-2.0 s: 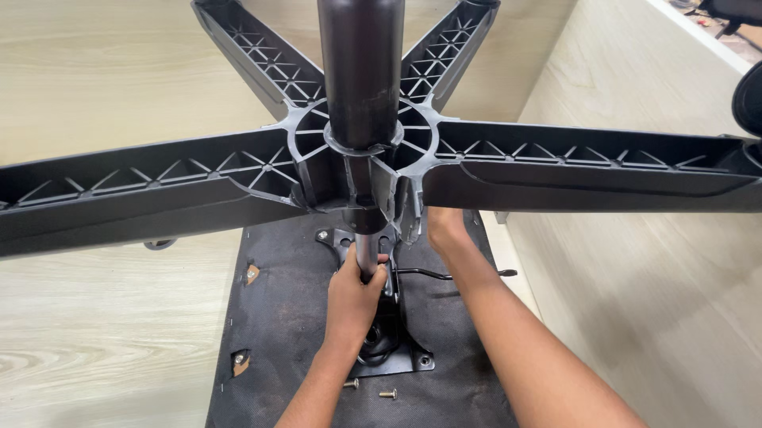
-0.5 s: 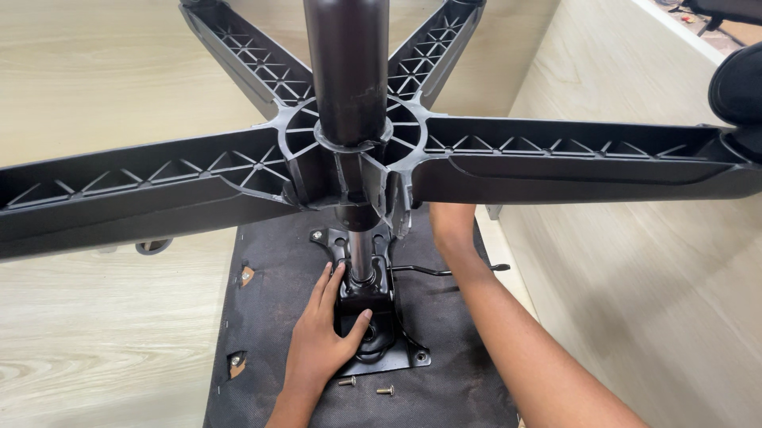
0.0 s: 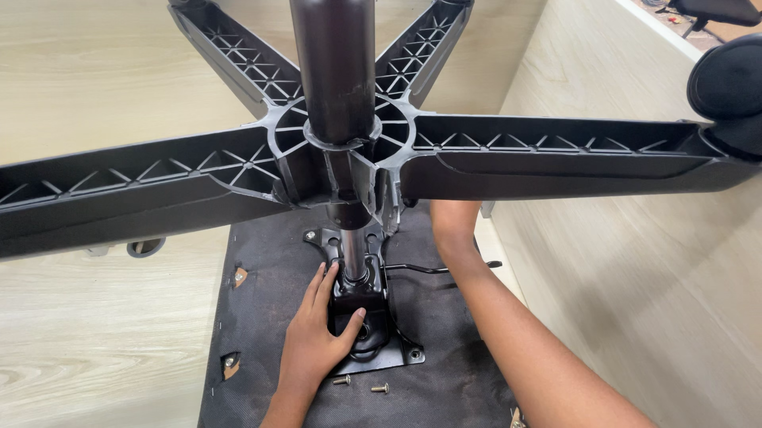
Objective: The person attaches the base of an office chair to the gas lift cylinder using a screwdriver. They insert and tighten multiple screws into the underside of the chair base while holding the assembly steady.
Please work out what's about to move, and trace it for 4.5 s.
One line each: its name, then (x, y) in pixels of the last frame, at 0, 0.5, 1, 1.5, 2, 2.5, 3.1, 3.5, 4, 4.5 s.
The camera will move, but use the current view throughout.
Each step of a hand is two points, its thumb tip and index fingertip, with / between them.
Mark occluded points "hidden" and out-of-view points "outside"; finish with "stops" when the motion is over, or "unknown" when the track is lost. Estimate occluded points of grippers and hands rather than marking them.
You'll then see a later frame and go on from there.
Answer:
left hand: (362, 313)/(333, 260) (363, 311)/(333, 261) (365, 312)/(332, 260) (364, 310)/(331, 262) (364, 311)/(334, 260) (364, 308)/(331, 260) (363, 312)/(332, 260) (364, 309)/(332, 262) (370, 309)/(333, 262) (391, 307)/(330, 257)
right hand: (439, 170)/(441, 166) (412, 190)/(411, 196) (420, 192)/(426, 186) (418, 188)/(414, 187) (411, 191)/(407, 199) (415, 191)/(421, 176) (409, 195)/(413, 184) (419, 190)/(421, 182) (426, 179)/(424, 173) (411, 191)/(412, 187)

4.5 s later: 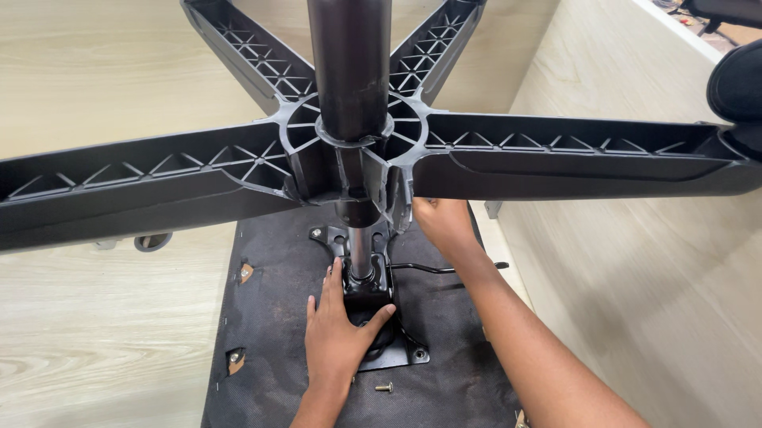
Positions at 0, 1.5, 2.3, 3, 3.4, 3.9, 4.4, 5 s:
left hand: (394, 308)/(333, 257) (403, 292)/(335, 254) (377, 250)/(363, 270) (375, 253)/(366, 253) (375, 254)/(368, 250) (376, 257)/(369, 254) stops

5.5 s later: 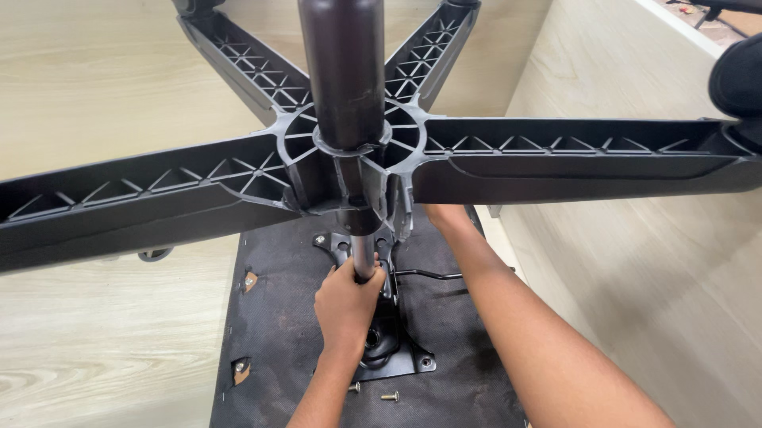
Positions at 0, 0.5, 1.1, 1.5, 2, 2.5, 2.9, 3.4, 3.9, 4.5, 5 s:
left hand: (378, 268)/(370, 261) (375, 266)/(369, 263) (376, 266)/(370, 259) (376, 265)/(369, 263) (381, 259)/(370, 272) (390, 260)/(373, 265) (391, 259)/(373, 263) (388, 257)/(374, 262) (387, 264)/(359, 251) (380, 289)/(350, 266) (380, 297)/(354, 270)
right hand: (419, 178)/(417, 186) (431, 175)/(427, 171) (406, 188)/(402, 179) (425, 172)/(418, 171) (433, 170)/(430, 171) (438, 174)/(433, 174) (424, 176)/(418, 178) (422, 186)/(418, 187) (415, 205)/(410, 213) (425, 211)/(419, 216) (419, 228)/(430, 222)

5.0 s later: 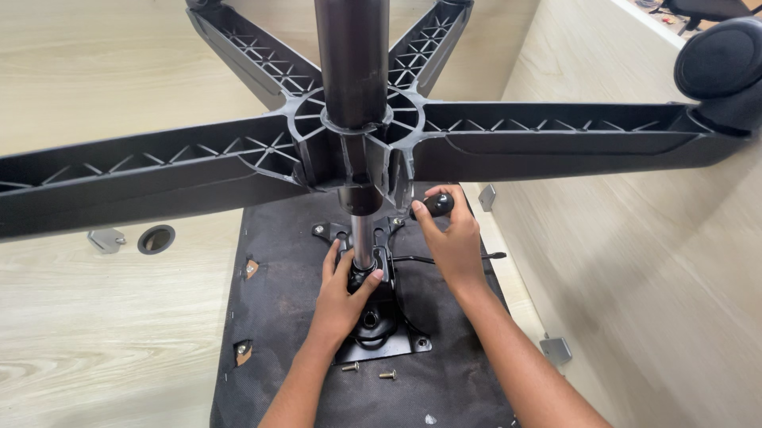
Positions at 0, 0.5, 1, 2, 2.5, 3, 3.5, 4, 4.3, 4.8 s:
black-handled screwdriver: (424, 209) (418, 206) (417, 204) (423, 190) (419, 193) (416, 193) (417, 191) (417, 185) stops
right hand: (417, 203)/(428, 199) (416, 185)/(435, 183) (415, 188)/(429, 181) (412, 182)/(430, 184) (412, 178)/(427, 185) (414, 179)/(426, 161) (415, 174)/(422, 159) (401, 178)/(415, 167) (420, 176)/(425, 155) (419, 177)/(420, 166)

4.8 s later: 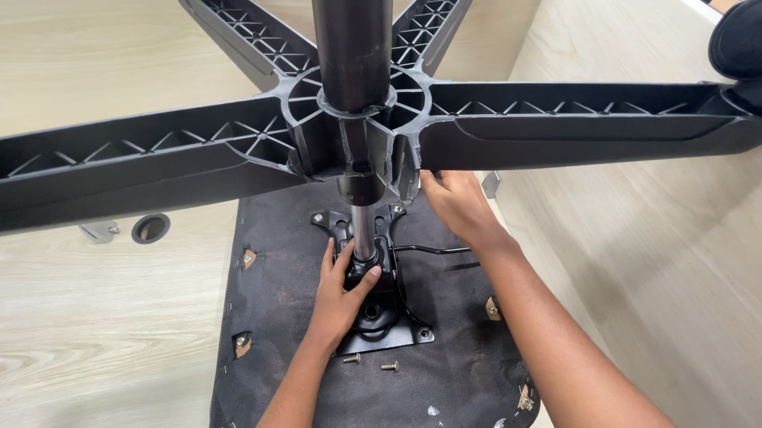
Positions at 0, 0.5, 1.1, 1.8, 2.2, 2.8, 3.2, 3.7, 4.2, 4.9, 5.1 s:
black-handled screwdriver: (425, 178) (426, 178) (422, 179) (426, 178) (426, 179) (425, 179) (436, 190) hidden hidden hidden hidden
left hand: (378, 268)/(353, 239) (378, 268)/(353, 239) (379, 267)/(354, 238) (379, 269)/(353, 239) (378, 268)/(353, 239) (379, 268)/(354, 239) (378, 267)/(355, 239) (378, 268)/(354, 238) (378, 268)/(354, 240) (384, 267)/(359, 239) (383, 251)/(361, 246)
right hand: (422, 169)/(423, 158) (421, 168)/(423, 156) (428, 153)/(430, 146) (421, 167)/(424, 164) (428, 165)/(430, 165) (425, 163)/(431, 150) (462, 146)/(453, 151) (398, 212)/(406, 207) (397, 208)/(402, 201) (391, 202)/(396, 193) (390, 206)/(395, 195)

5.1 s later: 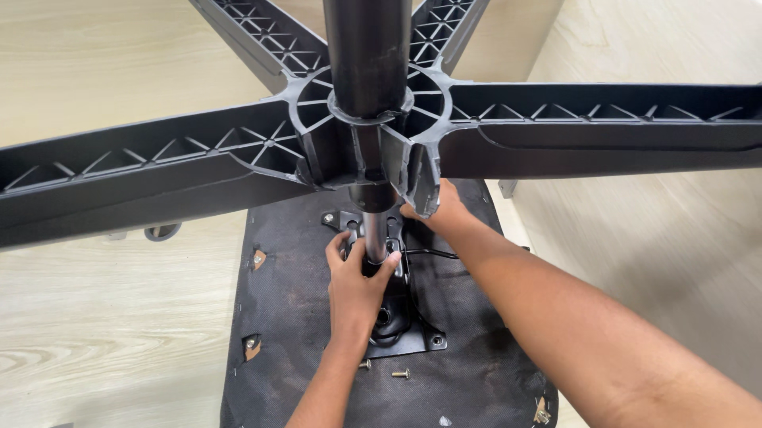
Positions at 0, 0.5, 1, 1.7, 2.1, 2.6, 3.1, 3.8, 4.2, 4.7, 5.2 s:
black-handled screwdriver: hidden hidden (461, 232) (456, 211) (468, 195) (455, 193) (450, 190) (444, 188) (442, 187) (440, 185) (436, 183)
left hand: (396, 258)/(373, 251) (394, 250)/(375, 249) (392, 245)/(372, 248) (398, 262)/(377, 243) (396, 260)/(379, 242) (399, 258)/(381, 241) (396, 252)/(383, 233) stops
right hand: (403, 208)/(408, 196) (405, 210)/(408, 200) (438, 179)/(442, 188) (477, 160)/(481, 163) (499, 160)/(516, 161) (477, 164)/(493, 159) (465, 164)/(475, 166) (451, 175)/(460, 170) (448, 175)/(453, 165) (448, 175)/(448, 160) (459, 156)/(459, 148)

